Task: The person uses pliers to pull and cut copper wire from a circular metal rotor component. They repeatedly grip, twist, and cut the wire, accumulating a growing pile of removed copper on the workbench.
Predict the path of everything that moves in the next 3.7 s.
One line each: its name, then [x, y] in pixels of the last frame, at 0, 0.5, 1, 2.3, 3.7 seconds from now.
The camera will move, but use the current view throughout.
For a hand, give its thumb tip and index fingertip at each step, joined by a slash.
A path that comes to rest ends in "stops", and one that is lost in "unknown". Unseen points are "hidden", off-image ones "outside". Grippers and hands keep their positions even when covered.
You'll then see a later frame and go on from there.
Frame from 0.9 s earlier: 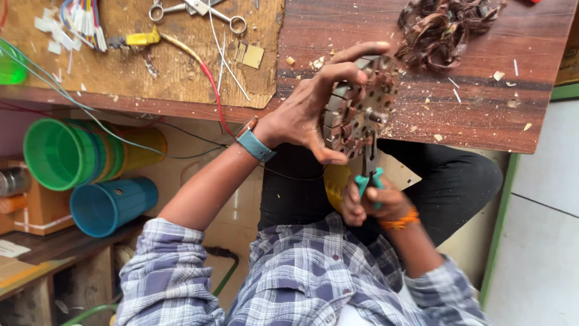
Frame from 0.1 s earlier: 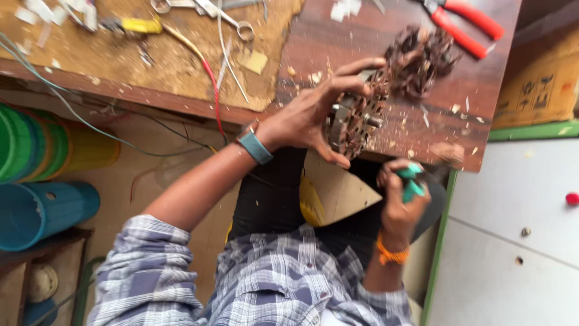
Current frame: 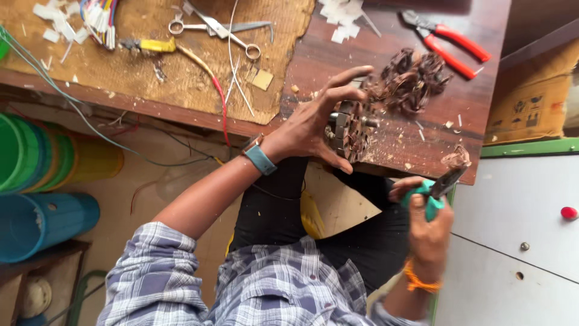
teal-handled pliers: [432, 192] [446, 105] [404, 183] [353, 186] [362, 192]
left hand: [348, 175]/[360, 94] [340, 123]/[348, 64] [344, 139]/[354, 75] [343, 172]/[359, 94] [353, 173]/[370, 104]
right hand: [413, 189]/[411, 183] [444, 121]/[467, 88] [419, 196]/[413, 178] [350, 202]/[343, 187] [366, 203]/[338, 187]

